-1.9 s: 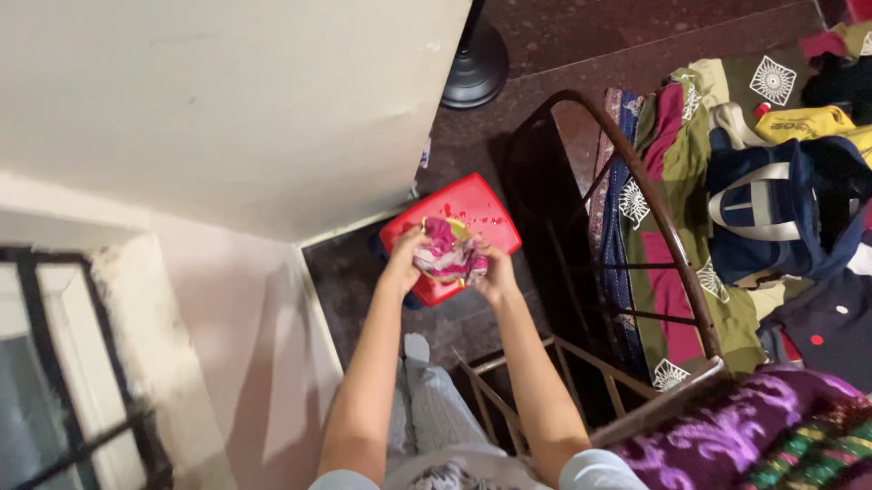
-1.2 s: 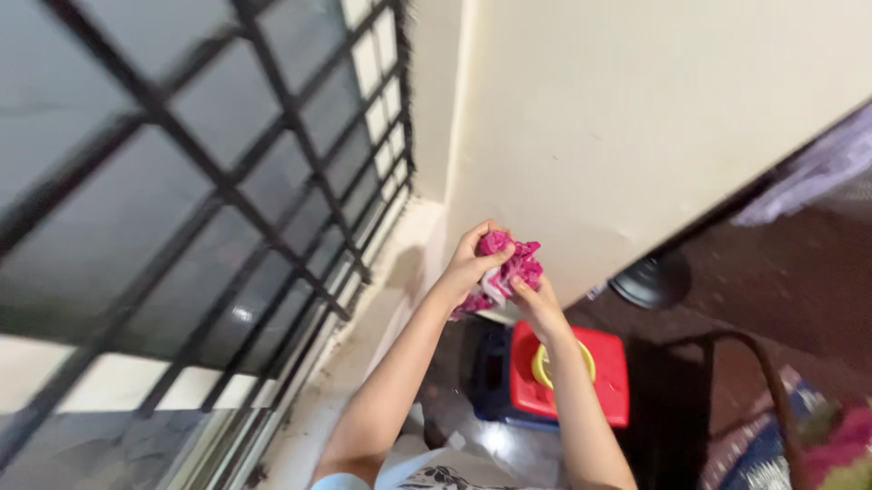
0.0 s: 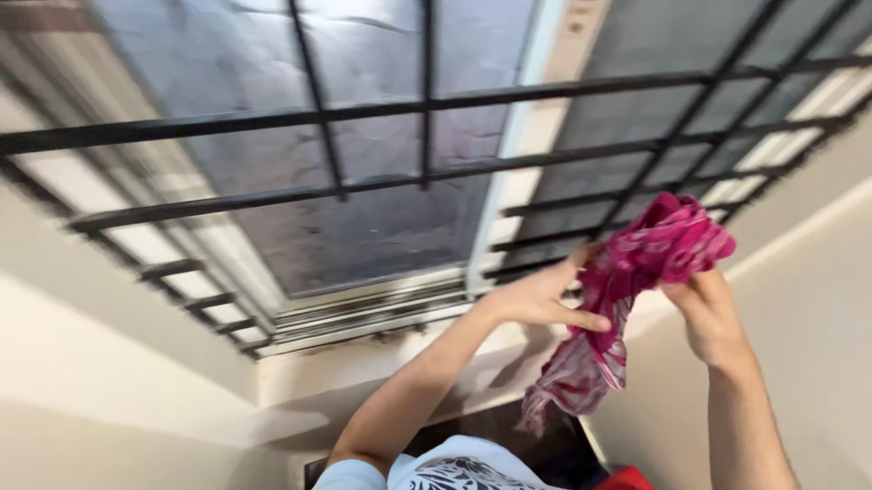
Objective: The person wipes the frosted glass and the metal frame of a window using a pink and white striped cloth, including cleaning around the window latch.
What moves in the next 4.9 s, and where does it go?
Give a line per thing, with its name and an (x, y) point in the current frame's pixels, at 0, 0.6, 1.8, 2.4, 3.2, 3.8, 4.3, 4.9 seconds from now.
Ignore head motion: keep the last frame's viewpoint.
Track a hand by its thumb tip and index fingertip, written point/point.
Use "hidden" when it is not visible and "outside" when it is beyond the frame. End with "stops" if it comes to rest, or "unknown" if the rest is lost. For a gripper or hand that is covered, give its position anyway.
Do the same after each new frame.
pink and white striped cloth: (624, 279) (365, 271) (214, 180) (167, 207) (158, 217) (267, 296) (229, 249) (255, 310)
left hand: (603, 329)/(609, 243) (380, 283)/(387, 262) (291, 360)/(260, 338) (256, 317)/(255, 318) (253, 320)/(245, 306) (289, 335)/(289, 325) (289, 339)/(283, 319) (272, 345)/(274, 339)
right hand: (661, 275)/(653, 249) (353, 276)/(352, 264) (201, 171)/(208, 174) (77, 108)/(82, 99) (66, 131)/(63, 105) (215, 259)/(210, 245) (151, 168)/(165, 166) (245, 267)/(242, 259)

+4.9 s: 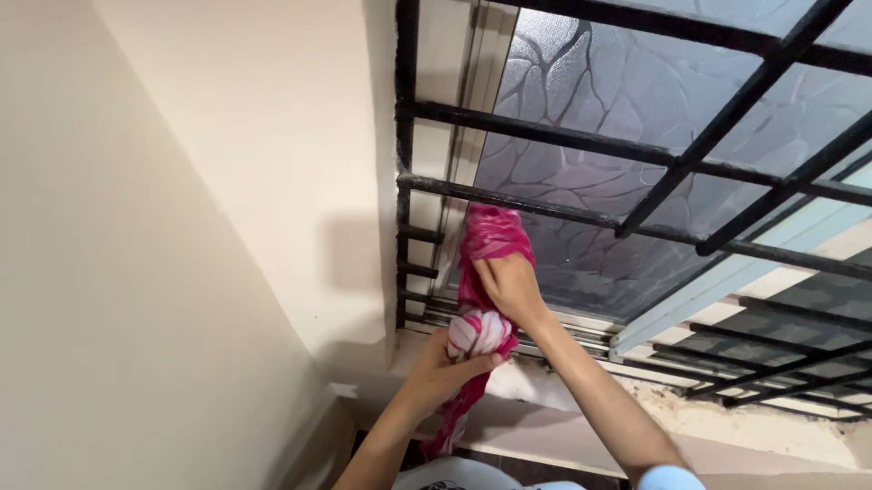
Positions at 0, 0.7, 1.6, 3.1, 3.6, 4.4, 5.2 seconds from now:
pink and white striped cloth: (480, 310) (503, 330) (475, 293) (504, 208) (506, 195) (488, 343) (449, 327)
left hand: (498, 360)/(496, 352) (484, 422)/(496, 394) (480, 412)/(484, 381) (487, 405)/(499, 366) (489, 404)/(497, 372) (486, 419)/(493, 377) (469, 425)/(466, 395)
right hand: (478, 260)/(477, 252) (497, 242)/(499, 220) (446, 225)/(434, 211) (514, 82)/(509, 72) (513, 107)/(553, 127) (475, 334)/(470, 304) (431, 318)/(428, 295)

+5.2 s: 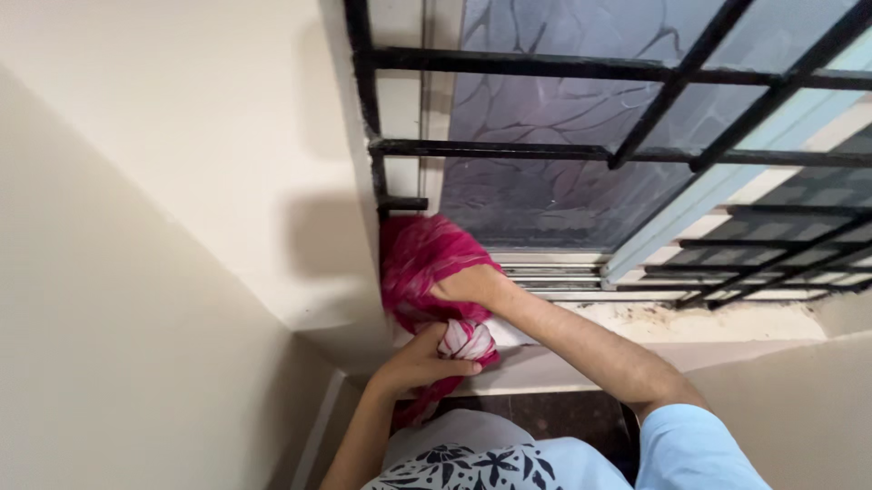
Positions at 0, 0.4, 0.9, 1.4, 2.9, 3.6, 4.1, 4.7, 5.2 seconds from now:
pink and white striped cloth: (433, 279) (477, 326) (640, 317) (619, 237) (644, 50) (523, 51) (524, 133) (528, 142) (599, 89)
frosted glass sliding window pane: (579, 109) (579, 109) (579, 109) (579, 109) (579, 109) (579, 109) (579, 109) (579, 109) outside
left hand: (473, 369)/(464, 341) (501, 386)/(509, 362) (611, 302)/(621, 283) (627, 269)/(630, 243) (578, 69)/(552, 22) (486, 86)/(435, 38) (493, 162)/(469, 123) (500, 173)/(497, 146) (531, 148)/(524, 114)
right hand: (413, 274)/(405, 251) (489, 286)/(472, 284) (686, 327)/(689, 299) (624, 175)/(663, 156) outside outside (493, 11)/outside (472, 28)/outside outside

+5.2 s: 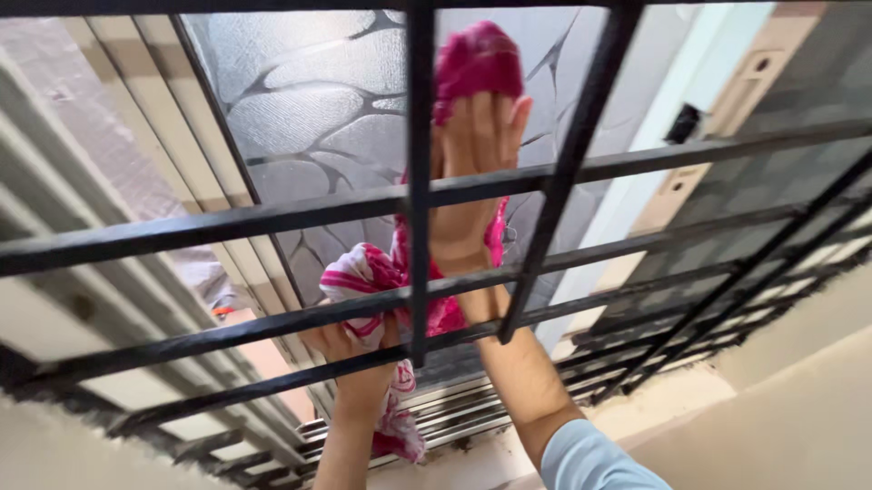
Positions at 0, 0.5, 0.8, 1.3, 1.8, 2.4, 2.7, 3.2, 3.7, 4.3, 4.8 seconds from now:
pink and white striped cloth: (406, 272) (463, 291) (410, 310) (382, 327) (408, 423) (459, 433) (462, 417) (379, 434) (397, 461) (391, 465) (362, 418)
frosted glass sliding window pane: (409, 157) (480, 171) (439, 177) (382, 260) stops
left hand: (386, 315)/(359, 298) (419, 295)/(375, 268) (367, 306)/(322, 286) (378, 375)/(363, 358) outside/(412, 451) outside outside outside outside outside (363, 434)/(356, 387)
right hand: (427, 128)/(447, 79) (493, 155)/(527, 115) (398, 179)/(403, 146) (349, 217)/(328, 190) (335, 311)/(311, 302) (421, 315)/(410, 306) (529, 271)/(565, 246) (390, 263)/(393, 235) (403, 358)/(390, 342) (391, 349)/(383, 329) (383, 357)/(368, 334)

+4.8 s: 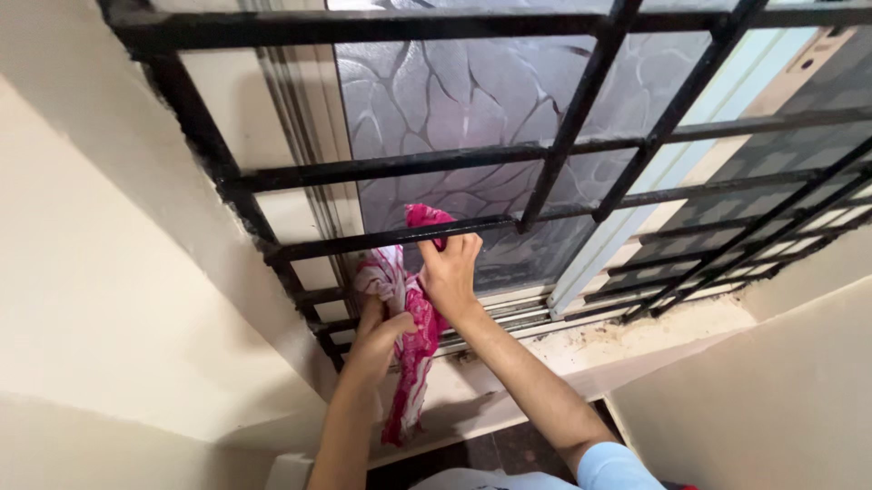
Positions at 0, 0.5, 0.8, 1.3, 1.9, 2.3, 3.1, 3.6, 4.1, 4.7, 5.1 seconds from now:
pink and white striped cloth: (409, 306) (411, 298) (409, 298) (409, 299) (407, 297) (421, 293) (443, 275) (473, 252) (506, 214) (460, 221) (468, 236)
left hand: (410, 319)/(404, 279) (419, 312)/(407, 278) (419, 314)/(408, 278) (419, 312)/(408, 275) (415, 315)/(404, 273) (403, 329)/(388, 283) (398, 330)/(373, 277) (423, 299)/(399, 274) (436, 256)/(413, 248) (437, 230)/(426, 239) (445, 243)/(432, 230)
right hand: (429, 255)/(420, 230) (423, 259)/(421, 242) (420, 257)/(422, 239) (424, 259)/(420, 237) (423, 267)/(422, 246) (453, 215)/(468, 190) (562, 150)/(569, 158) (590, 128)/(663, 99) (692, 41)/(754, 34) (516, 154)/(533, 125) (574, 195)/(598, 178)

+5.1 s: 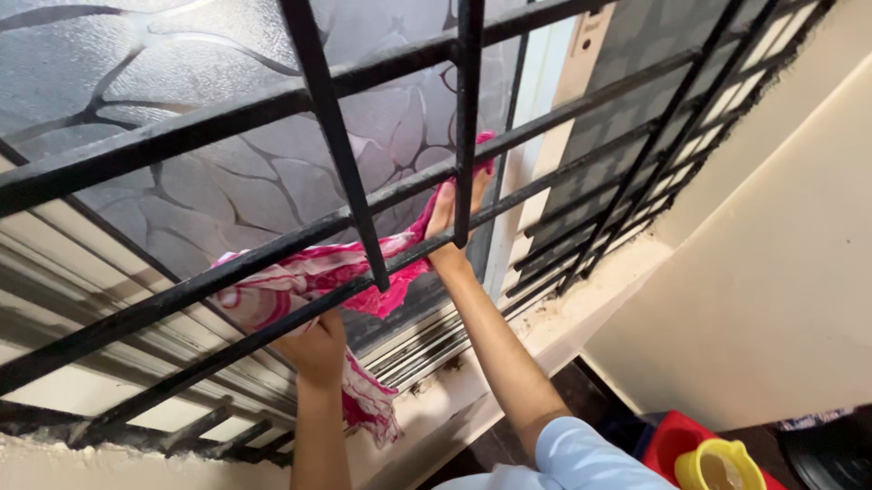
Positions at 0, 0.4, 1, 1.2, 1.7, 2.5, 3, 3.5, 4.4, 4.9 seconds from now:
pink and white striped cloth: (343, 272) (347, 281) (358, 294) (400, 329) (433, 359) (468, 371) (433, 390) (463, 364) (355, 395) (365, 392)
left hand: (317, 292)/(301, 283) (316, 297)/(313, 302) (340, 316)/(334, 304) (414, 365)/(378, 341) (440, 408)/(423, 377) (497, 426)/(491, 402) (477, 428)/(463, 403) (470, 409)/(461, 387) (415, 433)/(404, 422) (416, 432)/(406, 422)
right hand: (438, 191)/(454, 166) (457, 222)/(469, 200) (445, 273)/(444, 270) (443, 266)/(445, 264) (456, 267)/(477, 250) (452, 288)/(468, 273) (378, 342)/(384, 321) (435, 292)/(439, 276) (230, 328)/(191, 309) (266, 331)/(240, 321)

